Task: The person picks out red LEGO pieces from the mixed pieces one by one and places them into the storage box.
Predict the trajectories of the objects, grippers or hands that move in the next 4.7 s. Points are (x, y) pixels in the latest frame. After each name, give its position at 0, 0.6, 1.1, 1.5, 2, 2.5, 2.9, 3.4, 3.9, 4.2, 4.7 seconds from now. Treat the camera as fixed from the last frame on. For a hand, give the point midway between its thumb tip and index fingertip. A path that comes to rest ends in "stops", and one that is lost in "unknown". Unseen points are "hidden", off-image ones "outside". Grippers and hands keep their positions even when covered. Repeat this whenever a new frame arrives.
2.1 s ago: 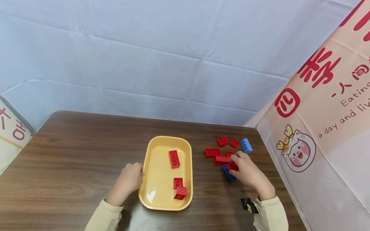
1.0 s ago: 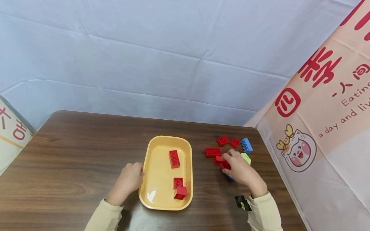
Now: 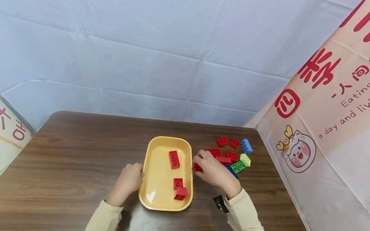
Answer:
red six-stud brick: (197, 168) (185, 174) (179, 173) stops
right hand: (198, 170) (187, 176) (186, 177) (187, 177) (189, 176) (194, 174) (200, 170) (210, 165) (218, 160) (221, 158) (224, 159)

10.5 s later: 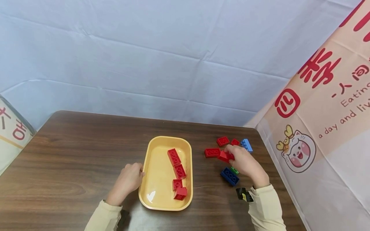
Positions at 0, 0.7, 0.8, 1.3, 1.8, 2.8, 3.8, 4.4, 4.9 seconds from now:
long red brick: (225, 157) (224, 158) (223, 157) (220, 159) (212, 160) (185, 165) (159, 179) stops
right hand: (231, 158) (230, 159) (230, 159) (226, 160) (218, 162) (192, 167) (188, 170) (191, 169) (199, 167)

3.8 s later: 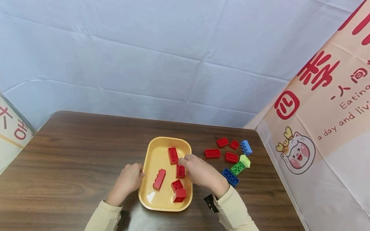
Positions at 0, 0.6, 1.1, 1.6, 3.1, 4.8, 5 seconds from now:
right hand: (187, 171) (191, 170) (198, 168) (211, 166) (216, 158) stops

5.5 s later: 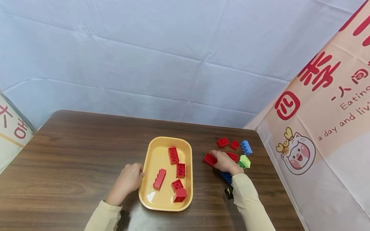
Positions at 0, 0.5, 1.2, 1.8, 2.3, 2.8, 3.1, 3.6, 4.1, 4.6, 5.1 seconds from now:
long red brick: (210, 160) (211, 163) (217, 160) (220, 160) (221, 161) (216, 162) (208, 161) (186, 166) (173, 173) (170, 182) (170, 182)
right hand: (215, 159) (217, 162) (223, 160) (227, 161) (228, 162) (222, 162) (214, 162) (193, 168) (180, 175) stops

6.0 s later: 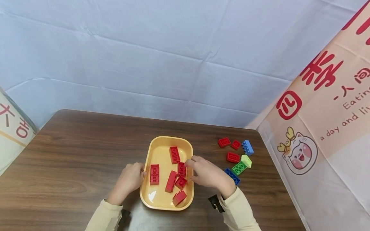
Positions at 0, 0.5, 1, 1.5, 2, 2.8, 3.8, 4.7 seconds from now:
right hand: (192, 173) (214, 167) (221, 169) (228, 165) (233, 161) (232, 158) (233, 160) (234, 162)

